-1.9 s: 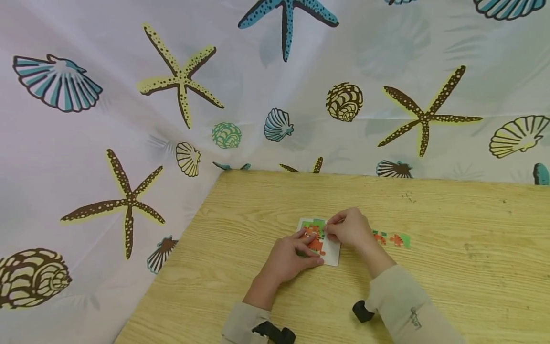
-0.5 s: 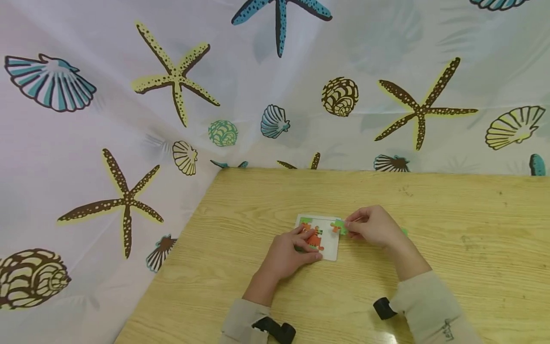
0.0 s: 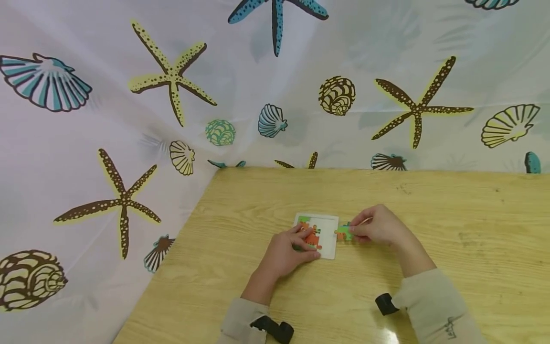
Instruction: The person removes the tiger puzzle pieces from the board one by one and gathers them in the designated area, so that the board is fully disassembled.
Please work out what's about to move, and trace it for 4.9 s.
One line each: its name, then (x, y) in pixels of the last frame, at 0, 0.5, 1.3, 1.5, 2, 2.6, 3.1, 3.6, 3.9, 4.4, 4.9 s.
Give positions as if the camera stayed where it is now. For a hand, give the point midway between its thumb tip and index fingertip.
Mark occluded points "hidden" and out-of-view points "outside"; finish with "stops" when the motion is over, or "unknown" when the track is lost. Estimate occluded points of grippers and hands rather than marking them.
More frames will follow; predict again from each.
mostly green puzzle piece: (345, 232) (352, 239) stops
right hand: (328, 224) (335, 231) (337, 234) (336, 232) (330, 226) (316, 228) (305, 225) (299, 224) stops

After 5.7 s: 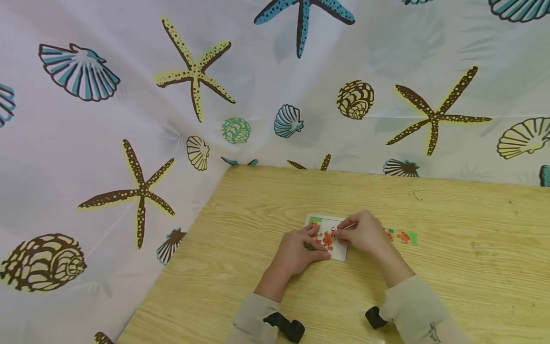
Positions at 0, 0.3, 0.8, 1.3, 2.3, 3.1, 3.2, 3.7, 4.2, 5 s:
orange tiger puzzle piece: (330, 236) (332, 234) (336, 232) (341, 236) (360, 235) (374, 233) (376, 234) (383, 240) (386, 245) (386, 247)
right hand: (315, 226) (318, 229) (321, 225) (326, 231) (343, 226) (356, 225) (358, 225) (366, 232) (369, 236) (371, 238)

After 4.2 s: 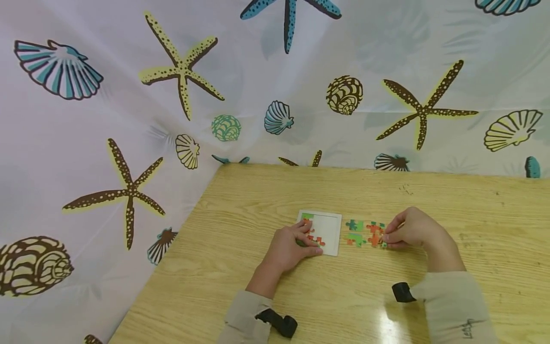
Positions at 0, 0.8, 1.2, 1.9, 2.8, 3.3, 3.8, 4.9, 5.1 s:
right hand: (360, 231) (362, 233) (362, 233) (358, 226) (334, 224) (317, 225) (306, 234) (303, 231) (304, 227)

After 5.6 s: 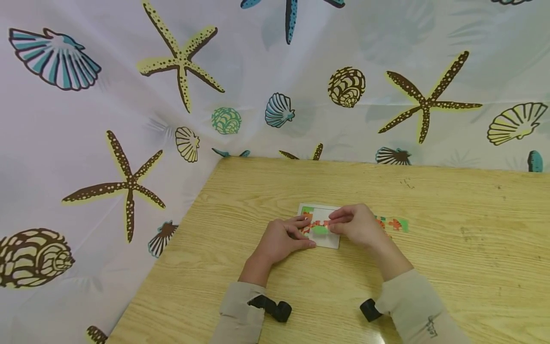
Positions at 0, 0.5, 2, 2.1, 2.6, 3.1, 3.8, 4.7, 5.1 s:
green and orange edge puzzle piece: (320, 227) (326, 227) (355, 224) (357, 224) (366, 223) (378, 225) (403, 232) (407, 240) (407, 239)
right hand: (309, 217) (314, 216) (335, 213) (337, 213) (345, 212) (356, 214) (378, 222) (384, 228) (384, 229)

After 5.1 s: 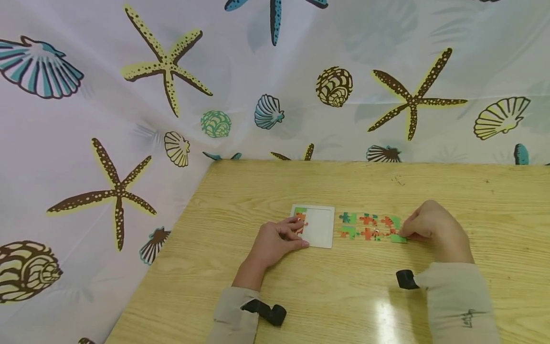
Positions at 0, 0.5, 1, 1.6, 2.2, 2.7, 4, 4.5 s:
right hand: (376, 226) (377, 228) (375, 227) (370, 220) (348, 213) (337, 212) (294, 212) (288, 211)

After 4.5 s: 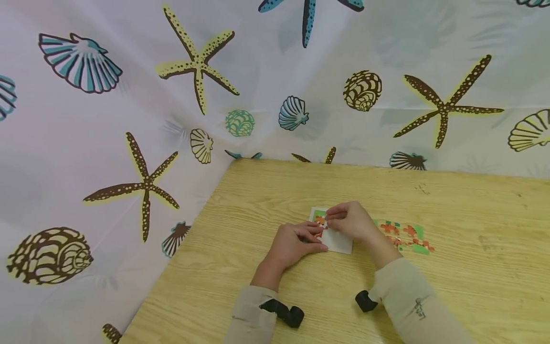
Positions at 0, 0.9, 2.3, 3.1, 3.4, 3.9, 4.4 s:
green and orange corner puzzle piece: (321, 217) (300, 218) (299, 215) (308, 205) (314, 206) (322, 213) (330, 219)
right hand: (307, 213) (297, 213) (281, 209) (289, 200) (293, 200) (302, 206) (310, 208)

